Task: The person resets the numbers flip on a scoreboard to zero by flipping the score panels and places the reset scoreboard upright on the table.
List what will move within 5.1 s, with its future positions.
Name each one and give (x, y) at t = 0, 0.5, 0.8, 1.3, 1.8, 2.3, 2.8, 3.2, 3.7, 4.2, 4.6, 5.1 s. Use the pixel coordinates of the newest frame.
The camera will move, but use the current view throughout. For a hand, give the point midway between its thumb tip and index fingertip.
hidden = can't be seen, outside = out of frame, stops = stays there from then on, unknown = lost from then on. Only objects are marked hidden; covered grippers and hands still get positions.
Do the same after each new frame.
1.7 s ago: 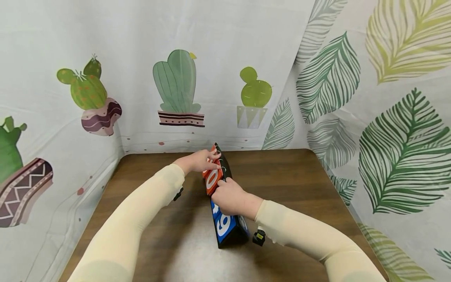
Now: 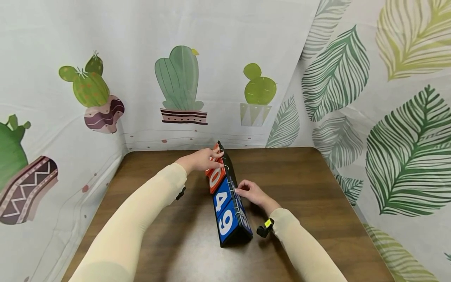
right hand: (231, 190) (234, 190) (233, 191) (239, 190) (244, 192) (243, 191) (250, 186) (257, 178) (244, 180) (230, 187) (217, 193) (217, 197)

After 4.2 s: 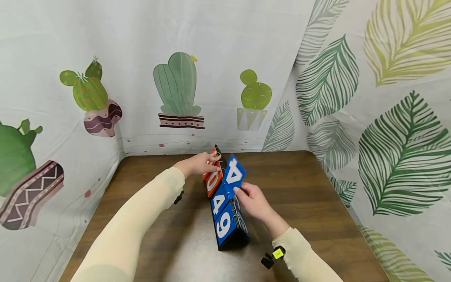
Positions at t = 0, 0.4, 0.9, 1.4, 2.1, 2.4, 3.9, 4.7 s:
right hand: (227, 189) (215, 195) (215, 199) (214, 196) (217, 204) (214, 197) (231, 192) (245, 195)

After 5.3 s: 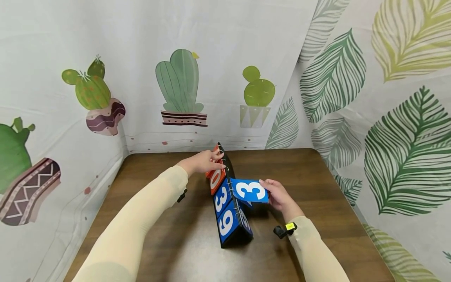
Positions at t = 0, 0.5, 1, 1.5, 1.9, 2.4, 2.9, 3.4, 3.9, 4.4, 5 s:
right hand: (256, 184) (253, 178) (233, 181) (218, 187) (212, 195) (213, 196) (212, 199) (212, 194) (215, 204) (216, 207) (231, 185)

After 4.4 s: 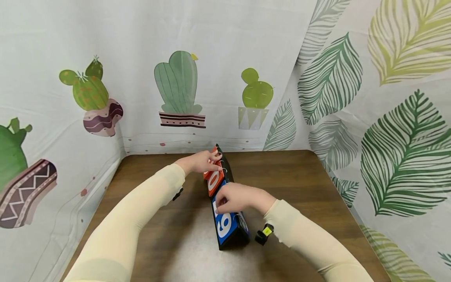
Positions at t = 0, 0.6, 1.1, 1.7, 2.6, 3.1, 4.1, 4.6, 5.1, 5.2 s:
right hand: (214, 209) (230, 187) (231, 195) (230, 192) (235, 192) (239, 193) (242, 191) (253, 172) (229, 179) (225, 180)

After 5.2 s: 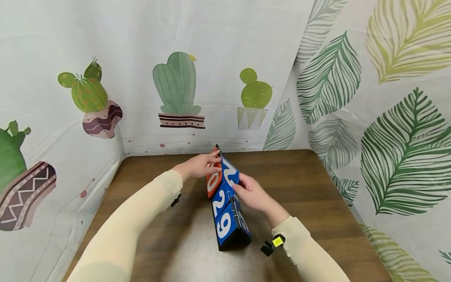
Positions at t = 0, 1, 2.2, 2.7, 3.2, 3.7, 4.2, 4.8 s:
right hand: (225, 180) (213, 211) (211, 221) (208, 206) (204, 207) (232, 180) (230, 190) (236, 192)

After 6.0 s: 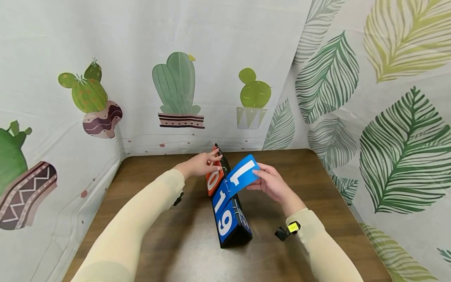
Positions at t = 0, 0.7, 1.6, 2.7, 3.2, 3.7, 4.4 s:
right hand: (243, 168) (208, 175) (203, 213) (205, 217) (233, 194) (236, 208) (238, 211)

